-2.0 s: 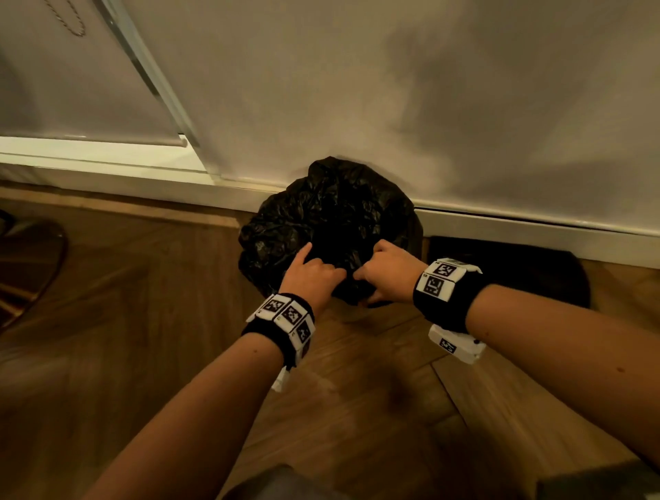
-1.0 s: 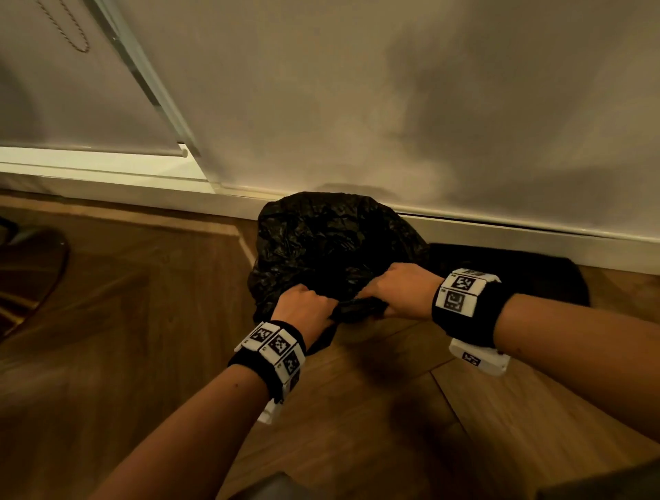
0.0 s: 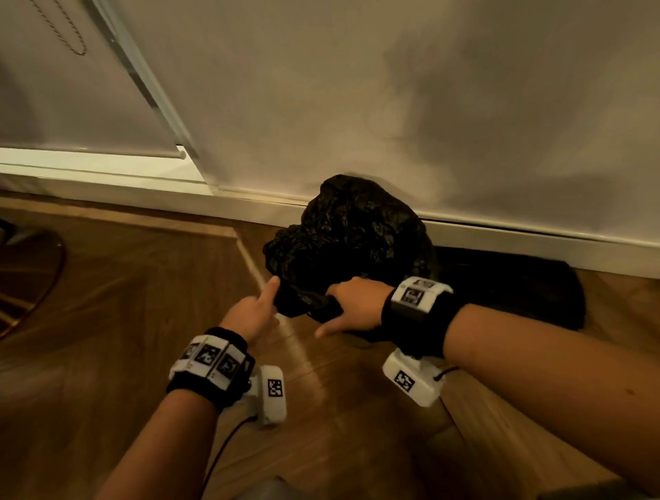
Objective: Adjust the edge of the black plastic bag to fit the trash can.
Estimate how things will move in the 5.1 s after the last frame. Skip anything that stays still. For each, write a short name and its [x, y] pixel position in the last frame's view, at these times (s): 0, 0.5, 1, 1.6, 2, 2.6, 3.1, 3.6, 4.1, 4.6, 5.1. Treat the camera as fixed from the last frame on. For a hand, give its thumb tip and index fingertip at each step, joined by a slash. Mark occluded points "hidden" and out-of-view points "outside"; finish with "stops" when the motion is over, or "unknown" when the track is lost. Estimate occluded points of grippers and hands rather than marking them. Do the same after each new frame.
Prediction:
trash can lined with a black plastic bag: [349, 249] [356, 268] [359, 324] [378, 336] [387, 351] [383, 340] [381, 336] [374, 335] [374, 329] [378, 332] [374, 349]
left hand: [280, 276]/[277, 312] [316, 292]/[309, 303] [299, 325]/[306, 312] [317, 309]/[319, 291] [319, 312]/[320, 294] [315, 304]/[317, 288] [311, 314]/[312, 303] [299, 260]/[294, 283] [313, 280]/[317, 293] [314, 285]/[327, 278] [341, 263]/[334, 278]
right hand: [317, 328]/[331, 303] [385, 256]/[421, 237] [400, 303]/[391, 309] [372, 377]/[371, 375] [370, 342]/[374, 354] [395, 362]/[396, 347] [405, 298]/[414, 279] [422, 242]/[407, 266] [433, 277]/[415, 307] [419, 267]/[404, 266] [371, 251]/[369, 266]

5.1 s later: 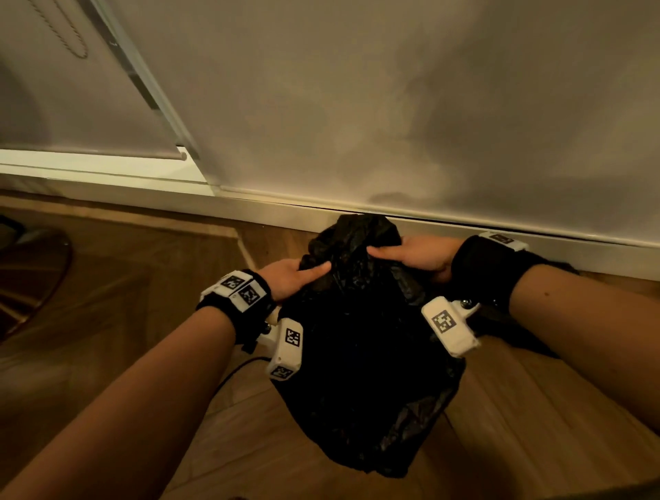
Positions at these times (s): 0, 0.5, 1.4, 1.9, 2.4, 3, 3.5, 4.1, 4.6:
trash can lined with a black plastic bag: [367, 350] [378, 371] [387, 378] [381, 368] [386, 377] [380, 389] [392, 395] [382, 388] [370, 396]
left hand: [335, 265]/[329, 279] [358, 272]/[349, 290] [349, 273]/[356, 264] [347, 277]/[345, 281] [357, 273]/[355, 279] [363, 278]/[369, 267] [355, 301]/[361, 278] [363, 302]/[370, 285] [368, 326]/[377, 283]
right hand: [365, 253]/[365, 267] [375, 260]/[365, 276] [392, 235]/[372, 273] [390, 257]/[378, 273] [373, 266]/[364, 278] [366, 277]/[369, 271] [356, 292]/[356, 298] [371, 274]/[357, 256] [390, 303]/[389, 305]

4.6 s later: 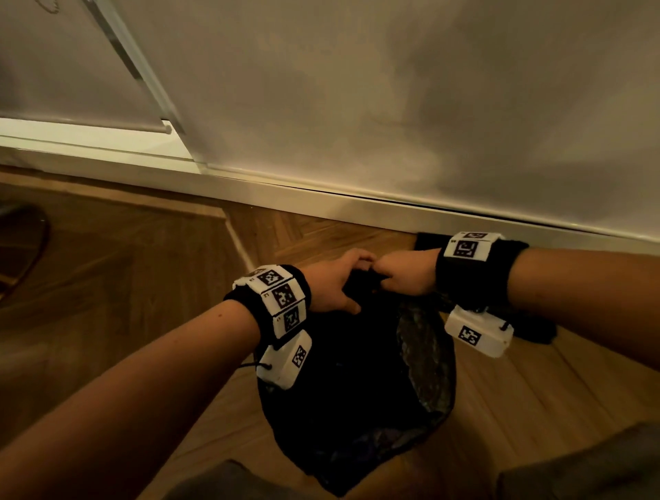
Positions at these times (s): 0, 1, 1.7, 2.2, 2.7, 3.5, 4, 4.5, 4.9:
trash can lined with a black plastic bag: [357, 376] [337, 304] [345, 307] [344, 306] [343, 307] [346, 327] [345, 366] [341, 379] [342, 386]
left hand: [357, 308]/[367, 266] [276, 287]/[284, 254] [288, 280]/[288, 277] [285, 278]/[284, 270] [281, 285]/[288, 265] [281, 312]/[283, 270] [360, 263]/[341, 244] [335, 259]/[319, 277] [321, 306]/[324, 297]
right hand: [379, 287]/[378, 288] [369, 240]/[353, 238] [360, 274]/[387, 208] [381, 283]/[389, 216] [383, 263]/[373, 265] [344, 245]/[349, 264] [356, 258]/[350, 269] [348, 296]/[334, 274] [348, 292]/[336, 284]

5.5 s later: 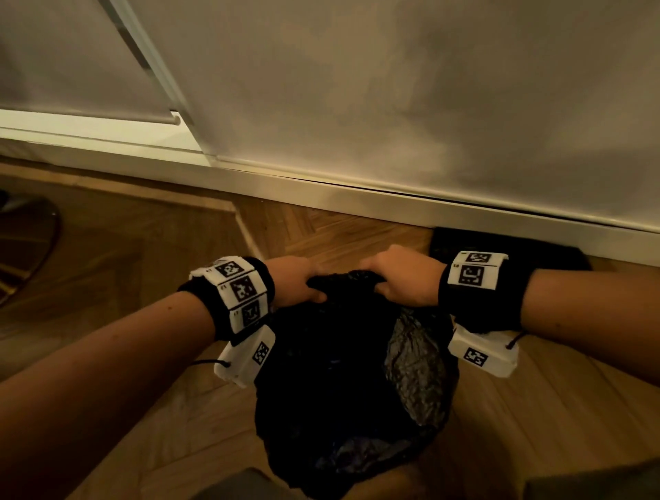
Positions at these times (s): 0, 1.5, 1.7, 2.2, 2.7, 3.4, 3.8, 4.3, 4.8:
trash can lined with a black plastic bag: [354, 379] [359, 349] [362, 349] [359, 338] [333, 250] [184, 187] outside [21, 116] [104, 171]
left hand: [326, 296]/[332, 284] [301, 291]/[290, 266] [274, 314]/[253, 328] [280, 327]/[276, 341] [241, 276]/[245, 260] [41, 226]/[39, 234] outside outside [45, 175]/[40, 165]
right hand: [375, 283]/[360, 278] [397, 305]/[385, 237] [402, 286]/[399, 262] [396, 270]/[402, 273] [377, 192]/[392, 201] [263, 110]/[284, 127] [105, 25]/[130, 54] [113, 101]/[118, 106] [155, 160]/[178, 169]

